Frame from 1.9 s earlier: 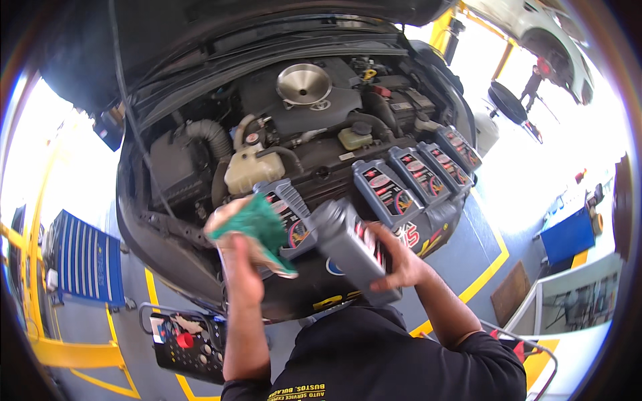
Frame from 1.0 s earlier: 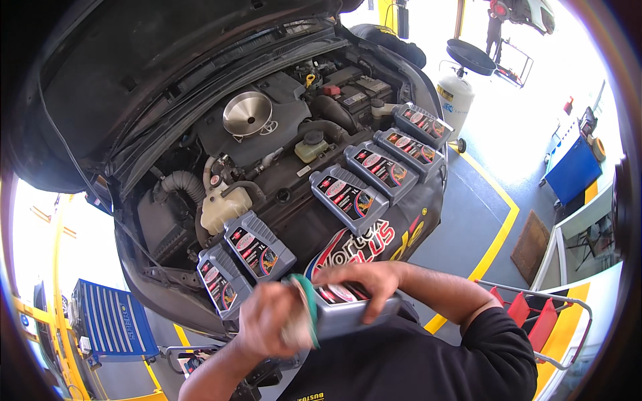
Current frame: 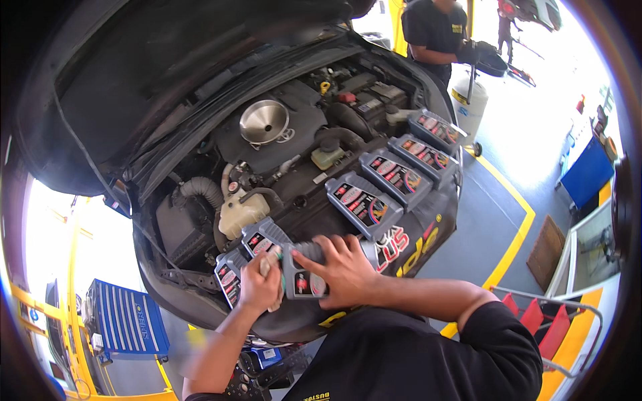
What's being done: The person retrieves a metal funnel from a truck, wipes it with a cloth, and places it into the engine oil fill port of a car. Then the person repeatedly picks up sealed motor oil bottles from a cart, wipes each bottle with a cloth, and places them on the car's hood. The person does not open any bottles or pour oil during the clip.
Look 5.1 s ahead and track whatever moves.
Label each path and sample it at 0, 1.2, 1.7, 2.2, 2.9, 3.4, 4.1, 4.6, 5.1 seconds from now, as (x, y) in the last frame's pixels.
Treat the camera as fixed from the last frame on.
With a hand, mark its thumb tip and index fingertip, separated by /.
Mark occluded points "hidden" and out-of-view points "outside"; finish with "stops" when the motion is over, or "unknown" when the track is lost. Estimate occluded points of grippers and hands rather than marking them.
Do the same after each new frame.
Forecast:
green and beige cloth: (273, 276) (320, 317) (214, 306) (245, 396) (207, 345) (194, 332) (309, 343) (300, 338) (236, 332)
gray motor oil bottle: (323, 269) (358, 306) (310, 269) (322, 260) (318, 247) stops
gray motor oil bottle: (265, 242) (265, 242) (265, 242) (265, 242) (276, 249) (279, 240) (344, 326) (342, 320) (295, 317)
left hand: (277, 270)/(276, 265) (317, 309)/(315, 296) (199, 306)/(206, 297) (227, 392)/(228, 397) (197, 343)/(191, 339) (177, 333)/(178, 320) (306, 346)/(292, 334) (291, 344)/(277, 330) (245, 329)/(240, 317)
right hand: (326, 305)/(296, 258) (370, 334)/(328, 286) (336, 300)/(323, 243) (338, 253)/(339, 211) (275, 252)/(278, 217) (273, 242)/(276, 208) (354, 329)/(300, 318) (357, 328)/(297, 323) (307, 344)/(257, 307)

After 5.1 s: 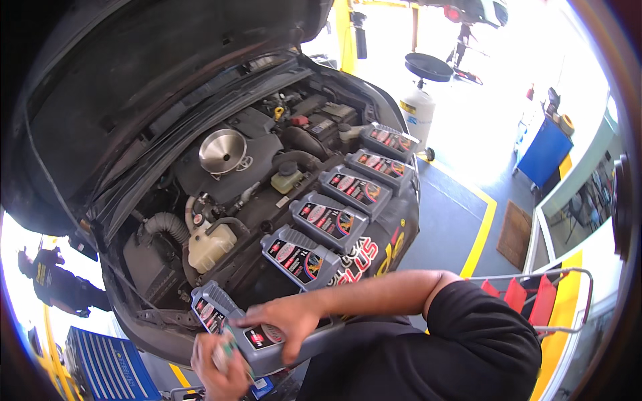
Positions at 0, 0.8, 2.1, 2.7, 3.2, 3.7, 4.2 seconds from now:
green and beige cloth: (227, 357) (306, 388) outside (221, 362) (214, 335) (202, 375) outside
gray motor oil bottle: (281, 335) (324, 330) (303, 358) (263, 351) (266, 336) (266, 292) (265, 282)
left hand: (235, 353)/(228, 342) (291, 379)/(279, 376) outside (225, 357)/(218, 348) (214, 335)/(208, 323) (186, 372)/(185, 361) outside
right hand: (299, 358)/(242, 331) (342, 348)/(281, 355) (323, 384)/(271, 381) (276, 376)/(227, 333) (277, 364)/(233, 315) (254, 305)/(256, 238) (237, 282)/(247, 254)

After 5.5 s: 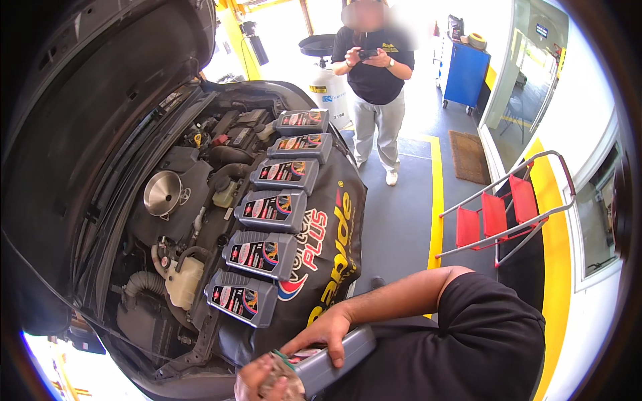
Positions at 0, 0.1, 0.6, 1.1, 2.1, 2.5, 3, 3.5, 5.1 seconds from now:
green and beige cloth: (281, 377) (278, 380) (323, 338) (326, 317) (340, 326) (329, 313) (256, 384) outside (217, 339)
gray motor oil bottle: (329, 361) (332, 362) (353, 318) (355, 288) (368, 301) (353, 299) (291, 346) (230, 342) (228, 330)
left hand: (293, 396)/(276, 378) (298, 392)/(289, 382) (335, 343)/(318, 331) (329, 311)/(322, 311) (348, 326)/(336, 324) (346, 318)/(324, 311) (247, 377)/(248, 378) outside (211, 326)/(211, 330)
right hand: (344, 370)/(277, 369) (357, 370)/(285, 372) (379, 325)/(311, 319) (378, 302)/(324, 285) (388, 307)/(327, 314) (374, 306)/(311, 303) (317, 360)/(256, 343) (230, 364)/(193, 314) (241, 351)/(218, 332)

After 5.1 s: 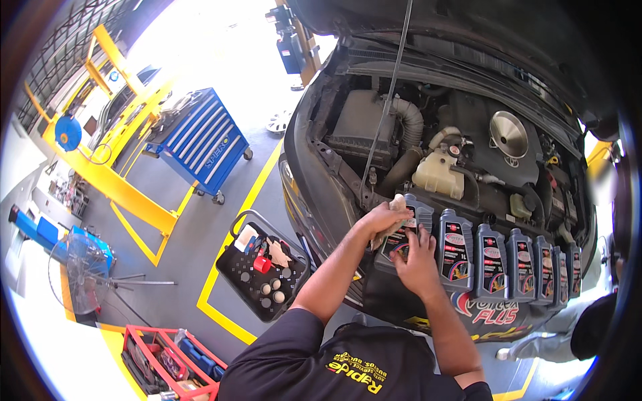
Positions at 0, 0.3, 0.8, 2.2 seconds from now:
green and beige cloth: (391, 219) (387, 205) (404, 224) (428, 229)
gray motor oil bottle: (406, 233) (408, 226) (432, 230) (452, 229)
left hand: (408, 214)/(397, 209) (407, 218)/(394, 186) (430, 237)/(416, 199) (423, 246)/(432, 218)
right hand: (393, 255)/(411, 228) (398, 270)/(405, 239) (430, 271)/(437, 260) (429, 254)/(446, 216)

